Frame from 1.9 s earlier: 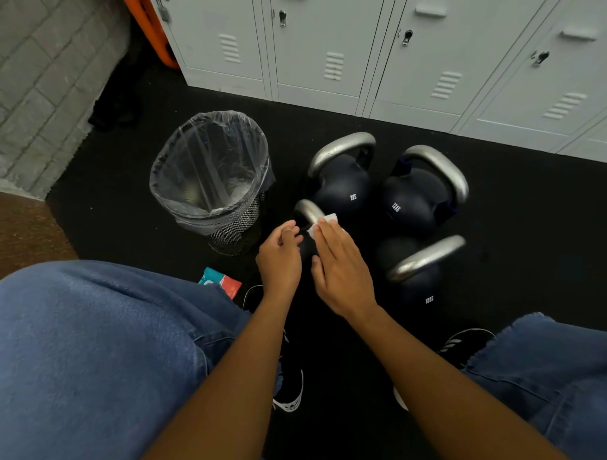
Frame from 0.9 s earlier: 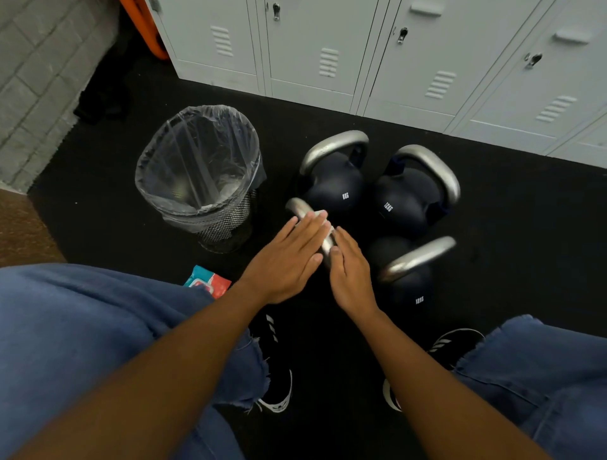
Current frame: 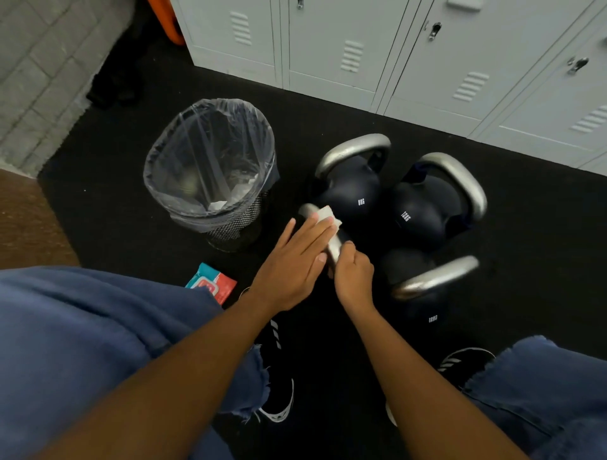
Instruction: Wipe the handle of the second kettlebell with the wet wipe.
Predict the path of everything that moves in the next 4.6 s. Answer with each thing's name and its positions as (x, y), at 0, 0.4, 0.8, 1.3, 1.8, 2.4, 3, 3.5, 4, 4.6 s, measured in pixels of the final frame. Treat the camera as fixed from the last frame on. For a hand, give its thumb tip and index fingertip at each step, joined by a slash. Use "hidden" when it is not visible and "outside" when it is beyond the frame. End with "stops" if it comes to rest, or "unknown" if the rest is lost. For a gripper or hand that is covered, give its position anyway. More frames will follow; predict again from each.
white wet wipe: (327, 217) (323, 205) (325, 204) (323, 212) (322, 207) (320, 210) hidden hidden hidden (317, 208)
left hand: (320, 253)/(330, 225) (322, 229)/(331, 215) (322, 225)/(332, 214) (321, 213)/(330, 207) (309, 201)/(323, 203) (300, 191)/(324, 208) (294, 190)/(318, 209) (293, 196)/(311, 209) (290, 198)/(311, 208) (283, 195)/(314, 205)

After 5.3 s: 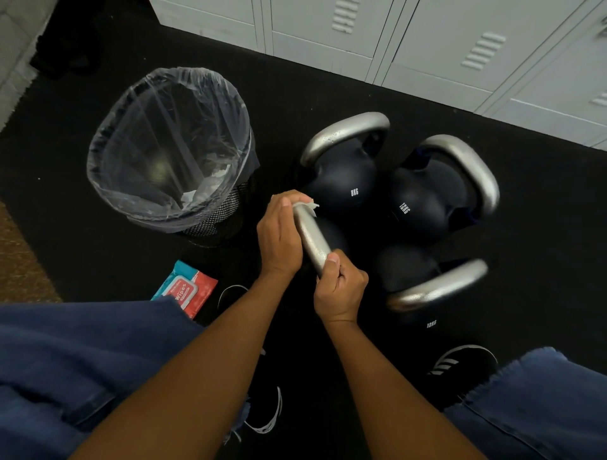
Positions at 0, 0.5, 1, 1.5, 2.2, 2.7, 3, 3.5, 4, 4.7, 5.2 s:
white wet wipe: (307, 207) (315, 216) (304, 206) (293, 210) (290, 217) (294, 217) (286, 209) (295, 222) (302, 225) stops
left hand: (280, 202)/(308, 203) (294, 215)/(316, 210) (280, 195)/(255, 166) (278, 200)/(279, 187) (280, 207)/(287, 198) (281, 207)/(293, 207) (280, 210)/(298, 211) (292, 213)/(288, 204) (298, 224)/(280, 206) (298, 217)/(282, 208) (297, 214)/(282, 206)
right hand: (336, 253)/(329, 271) (336, 253)/(329, 273) (295, 198)/(296, 187) (288, 206)/(300, 194) (300, 243)/(306, 208) (300, 234)/(313, 204) (294, 221)/(304, 192) (301, 241)/(312, 206) (303, 246)/(315, 211) (302, 237)/(312, 203) (302, 237)/(318, 201)

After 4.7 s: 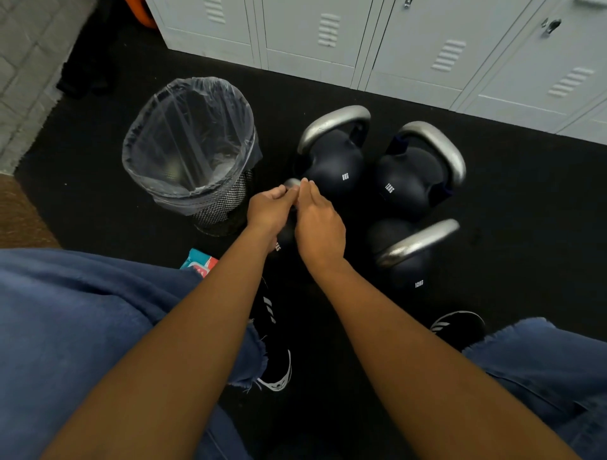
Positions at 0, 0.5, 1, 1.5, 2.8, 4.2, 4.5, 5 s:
white wet wipe: (301, 195) (300, 194) (299, 193) (304, 206) (326, 236) (330, 252) (331, 256) (331, 258)
right hand: (302, 207)/(309, 178) (302, 206)/(313, 176) (301, 207)/(313, 175) (306, 217)/(318, 190) (320, 240)/(337, 227) (321, 256)/(336, 242) (319, 256)/(333, 244) (319, 259)/(338, 246)

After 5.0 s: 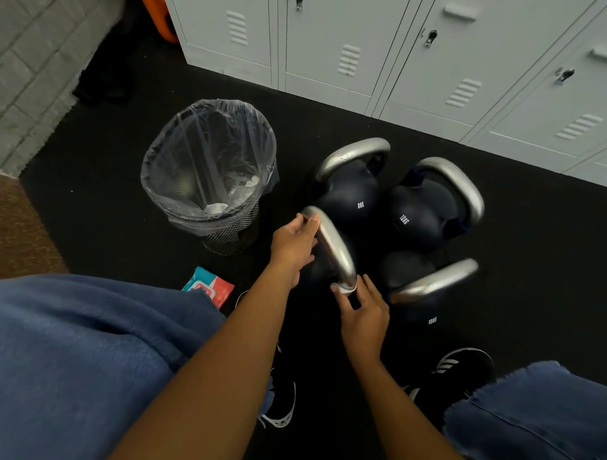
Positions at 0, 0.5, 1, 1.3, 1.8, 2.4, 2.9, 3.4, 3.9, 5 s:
white wet wipe: (346, 289) (347, 290) (344, 293) (343, 295) (341, 296) (342, 297) (339, 298) (344, 296) (343, 242) (304, 210)
left hand: (318, 218)/(301, 216) (318, 219)/(301, 217) (318, 218)/(301, 216) (318, 219)/(301, 217) (318, 219)/(300, 217) (317, 221)/(300, 217) (317, 221)/(300, 217) (317, 219)/(301, 216) (313, 222)/(305, 217) (301, 219)/(306, 215)
right hand: (334, 291)/(352, 277) (331, 289)/(346, 279) (327, 291)/(339, 282) (328, 288)/(340, 282) (327, 294)/(349, 277) (328, 286)/(360, 279) (326, 292)/(353, 278) (331, 291)/(359, 276) (301, 260)/(318, 223) (313, 209)/(302, 207)

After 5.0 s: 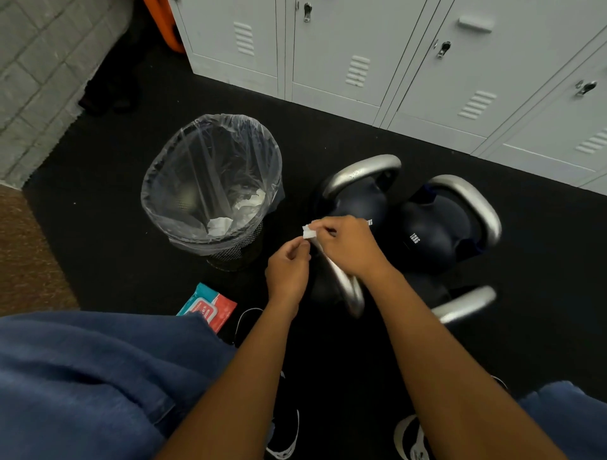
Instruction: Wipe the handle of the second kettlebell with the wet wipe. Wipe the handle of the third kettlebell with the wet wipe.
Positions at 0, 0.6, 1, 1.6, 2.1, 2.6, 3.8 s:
white wet wipe: (310, 231) (315, 228) (354, 262) (465, 265) (519, 259) (499, 252) (490, 250)
left hand: (307, 241)/(312, 237) (304, 238)/(309, 228) (356, 257)/(358, 250) (456, 250)/(463, 251) (492, 240)/(493, 228) (480, 216)/(466, 225) (478, 201)/(477, 217)
right hand: (320, 232)/(308, 229) (310, 233)/(303, 234) (365, 264)/(353, 263) (458, 257)/(454, 246) (529, 265)/(521, 256) (499, 253)/(485, 249) (515, 251)/(483, 247)

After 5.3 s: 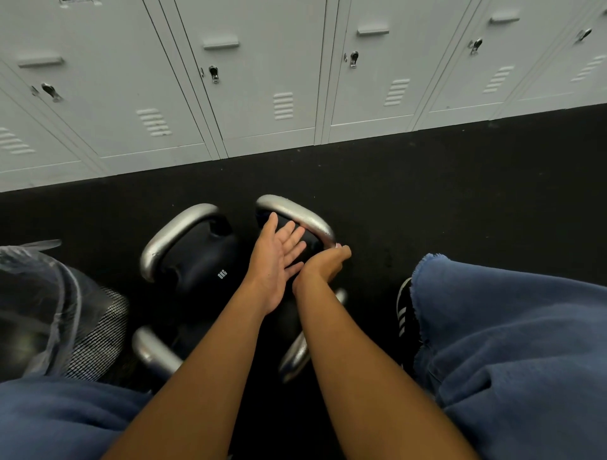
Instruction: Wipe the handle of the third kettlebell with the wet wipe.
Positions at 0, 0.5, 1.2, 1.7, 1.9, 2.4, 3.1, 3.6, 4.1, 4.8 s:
white wet wipe: (338, 246) (336, 242) (333, 236) (332, 228) (329, 220) (315, 212) (298, 212) (300, 212) (288, 209) (278, 202)
left hand: (276, 215)/(295, 222) (277, 217)/(296, 224) (278, 216)/(300, 225) (261, 210)/(286, 221) (262, 209)/(288, 221) (251, 207)/(278, 219) (251, 205)/(279, 216) (243, 208)/(278, 214) (236, 206)/(270, 213) (237, 207)/(270, 212)
right hand: (343, 243)/(328, 241) (348, 247)/(334, 253) (341, 238)/(339, 229) (326, 239)/(341, 224) (320, 229)/(338, 219) (301, 222)/(326, 208) (291, 234)/(306, 202) (292, 231)/(309, 203) (283, 225)/(299, 199) (274, 202)/(286, 204)

